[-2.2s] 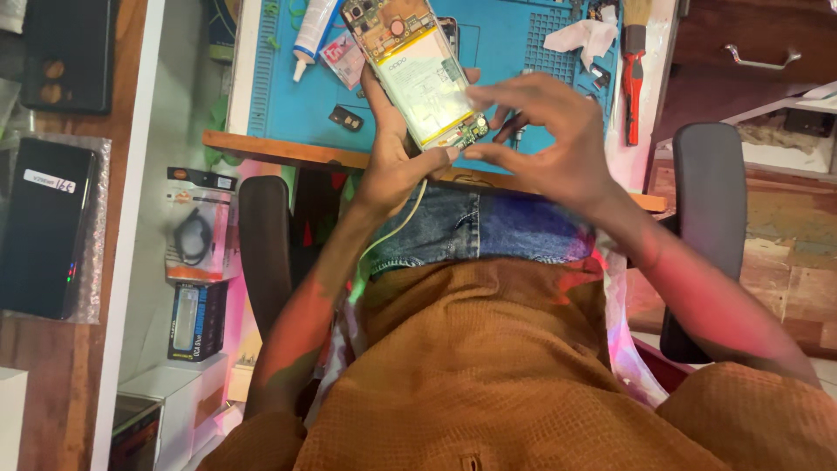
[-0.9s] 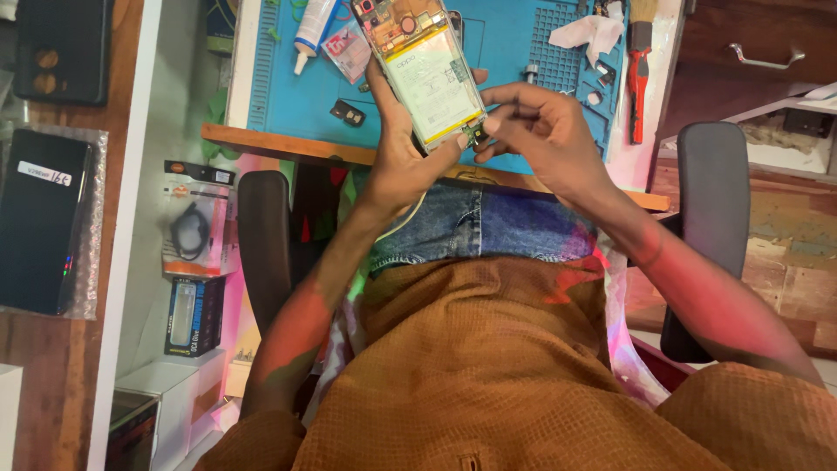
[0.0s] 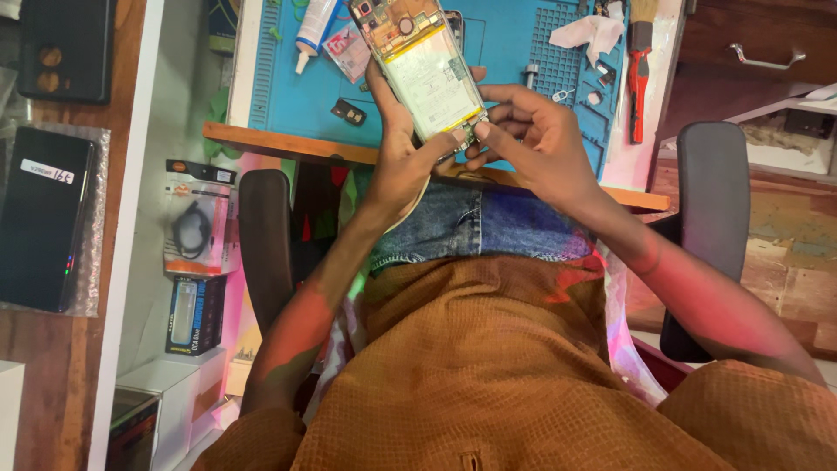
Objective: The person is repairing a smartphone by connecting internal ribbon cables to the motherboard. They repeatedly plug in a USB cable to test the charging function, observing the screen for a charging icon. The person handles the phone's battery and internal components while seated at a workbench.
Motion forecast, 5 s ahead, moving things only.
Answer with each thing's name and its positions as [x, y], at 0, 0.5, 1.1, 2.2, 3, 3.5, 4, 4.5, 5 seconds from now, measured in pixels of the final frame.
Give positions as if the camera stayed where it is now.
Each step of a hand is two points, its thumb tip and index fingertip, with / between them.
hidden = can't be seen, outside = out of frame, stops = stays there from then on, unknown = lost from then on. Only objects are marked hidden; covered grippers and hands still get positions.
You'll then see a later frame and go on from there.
left hand: [462, 131]/[389, 38] [456, 129]/[375, 39] [458, 128]/[383, 36] [467, 129]/[389, 40] [464, 129]/[386, 43] [450, 123]/[367, 38] [456, 128]/[385, 46] [456, 128]/[389, 45] [458, 137]/[394, 35]
right hand: [482, 129]/[471, 94] [475, 149]/[469, 85] [482, 125]/[471, 99] [475, 145]/[465, 104] [488, 133]/[480, 86] [481, 130]/[475, 109] [486, 138]/[474, 114] [482, 135]/[476, 113] [490, 116]/[518, 65]

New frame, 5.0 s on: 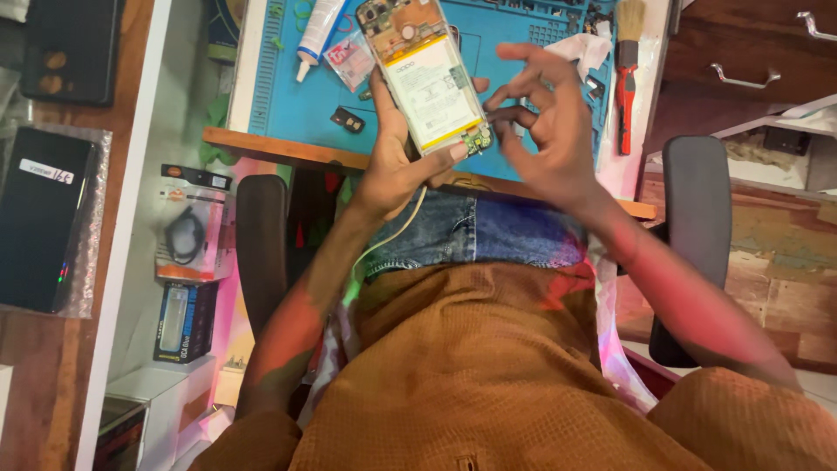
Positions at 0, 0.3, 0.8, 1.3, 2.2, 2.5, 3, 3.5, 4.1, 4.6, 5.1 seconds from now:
opened smartphone with exposed battery: [424, 79] [441, 89] [491, 138] [556, 52] [522, 74] [520, 73] [518, 72] [509, 78] [540, 65] [535, 59] [526, 60]
white USB cable: [399, 232] [404, 220] [407, 254] [408, 217] [469, 130] [460, 119] [467, 133] [470, 138] [467, 135] [466, 144] [404, 207]
small green charging circuit board: [476, 139] [458, 178] hidden hidden hidden hidden hidden hidden hidden hidden hidden
left hand: [460, 146]/[399, 47] [444, 128]/[420, 59] [440, 136]/[491, 127] [449, 128]/[439, 77] [475, 138]/[480, 120] [462, 122]/[477, 123] [467, 132]/[482, 139] [469, 142]/[484, 150] [467, 133]/[475, 153] [464, 136]/[472, 157] [454, 129]/[438, 95]
right hand: [491, 127]/[519, 79] [481, 145]/[476, 95] [487, 158]/[493, 128] [562, 71]/[553, 62] [519, 95]/[518, 78] [515, 99]/[522, 80] [511, 99]/[515, 70] [509, 105]/[504, 82] [506, 110]/[550, 43] [496, 114]/[555, 30] [487, 120]/[541, 25]

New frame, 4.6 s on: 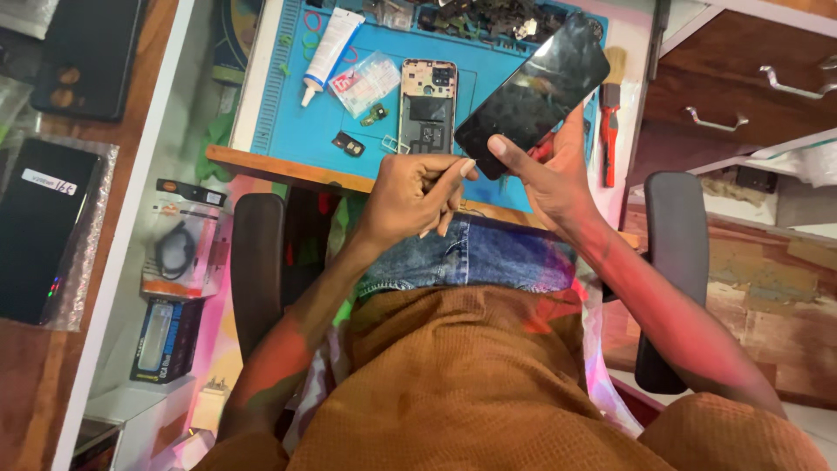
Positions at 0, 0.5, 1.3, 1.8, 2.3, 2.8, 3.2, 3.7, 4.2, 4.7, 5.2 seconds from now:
opened smartphone with exposed battery: [534, 97] [525, 97] [530, 117] [537, 120] [533, 127] [537, 113] [515, 111] [503, 121] [475, 113] [472, 117] [475, 123]
white USB cable: [468, 171] [407, 229] [445, 259] [464, 269] [459, 273] [439, 257] [430, 266] [423, 268] [411, 266] [410, 268] [403, 266]
left hand: [467, 164]/[473, 184] [457, 157]/[442, 125] [495, 170]/[477, 130] [508, 169]/[504, 135] [502, 161]/[496, 136] [505, 150]/[489, 118] [489, 151]/[481, 126] [518, 177]/[486, 80] [496, 144]/[464, 70] [493, 137]/[458, 73] [458, 105]/[455, 72]
right hand: [497, 145]/[551, 71] [489, 150]/[539, 67] [531, 145]/[546, 94] [554, 134]/[554, 107] [553, 135]/[546, 115] [555, 109]/[543, 110] [559, 92]/[530, 86] [525, 117]/[506, 92] [526, 117]/[514, 74] [485, 149]/[476, 142] [516, 124]/[497, 106]

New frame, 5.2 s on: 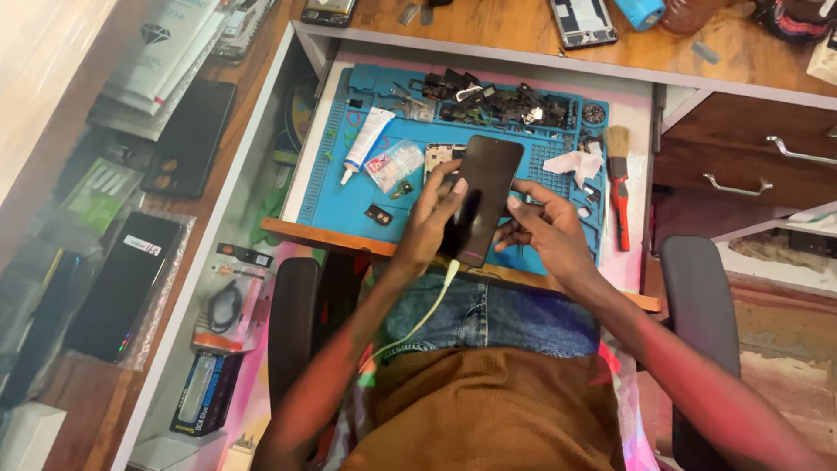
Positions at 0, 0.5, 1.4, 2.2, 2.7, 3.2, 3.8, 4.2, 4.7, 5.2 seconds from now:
opened smartphone with exposed battery: [480, 200] [481, 201] [476, 201] [473, 202] [382, 151] [353, 146] stops
white USB cable: [421, 323] [436, 328] [436, 331] [433, 333] [427, 308] [424, 298] [421, 302] stops
left hand: [464, 186]/[464, 162] [461, 187]/[468, 165] [439, 177]/[489, 178] [461, 183]/[468, 164] [380, 154]/[346, 122] [326, 152]/[307, 119] [333, 150]/[306, 118] [331, 152]/[305, 119] [321, 156]/[306, 117] [320, 152]/[311, 115]
right hand: [512, 200]/[499, 186] [517, 193]/[495, 190] [505, 203]/[488, 183] [500, 204]/[488, 181] stops

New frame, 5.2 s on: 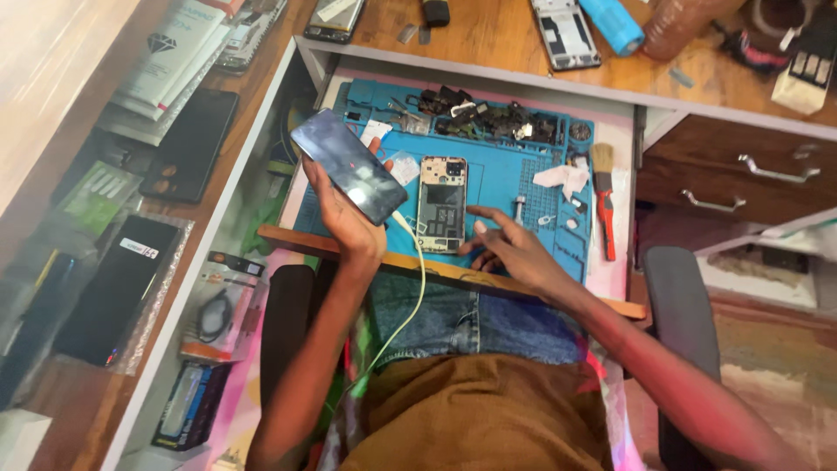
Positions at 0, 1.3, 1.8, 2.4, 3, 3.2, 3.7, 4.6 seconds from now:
opened smartphone with exposed battery: [349, 166] [373, 204] [364, 219] [369, 200] [376, 201] [377, 203] [415, 216] [417, 229]
white USB cable: [408, 319] [411, 326] [435, 340] [409, 352] [449, 351] [450, 350] [436, 351] [436, 351]
small green charging circuit board: hidden [403, 251] [399, 248] [394, 245] [406, 251] [408, 252] [437, 269] [437, 280]
left hand: [314, 166]/[306, 132] [356, 196]/[382, 151] [339, 211]/[372, 173] [334, 182]/[398, 157] [343, 191]/[405, 154] [346, 192]/[406, 156] [395, 208]/[444, 176] [405, 219]/[450, 218]
right hand: [480, 225]/[467, 211] [436, 278]/[414, 287] [433, 278]/[425, 298] [432, 303]/[435, 327] [534, 356]/[477, 331] [548, 343]/[494, 330] [452, 274]/[447, 253] [450, 283]/[448, 264]

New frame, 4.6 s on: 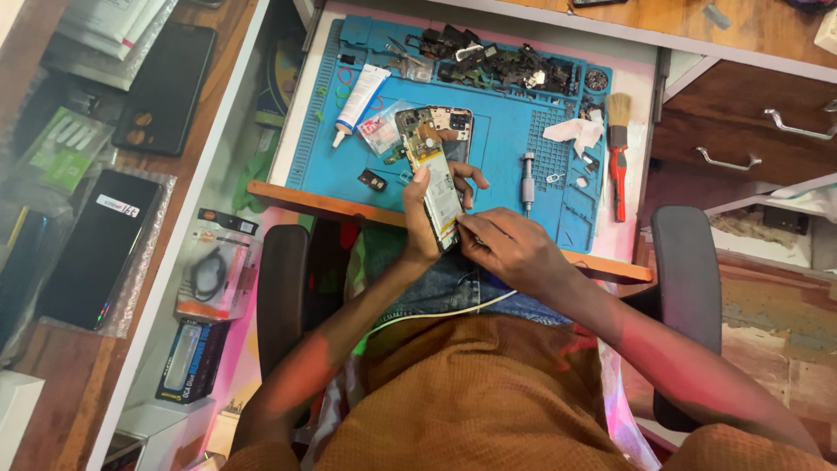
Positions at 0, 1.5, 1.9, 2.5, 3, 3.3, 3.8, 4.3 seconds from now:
opened smartphone with exposed battery: [430, 179] [432, 165] [427, 159] [448, 170] [449, 173] [453, 176] stops
small green charging circuit board: [452, 237] [463, 219] [462, 211] [507, 168] [496, 188] [494, 195] stops
left hand: [417, 168]/[468, 167] [414, 149]/[458, 147] [417, 142]/[450, 137] [482, 176]/[479, 152] [489, 183]/[488, 177] [490, 188]/[489, 185] stops
right hand: [465, 241]/[465, 220] [474, 228]/[463, 212] [473, 227]/[457, 206] [524, 168]/[515, 159] [509, 182]/[508, 181] [508, 187]/[505, 189] [514, 185]/[508, 195] [519, 183]/[512, 191]

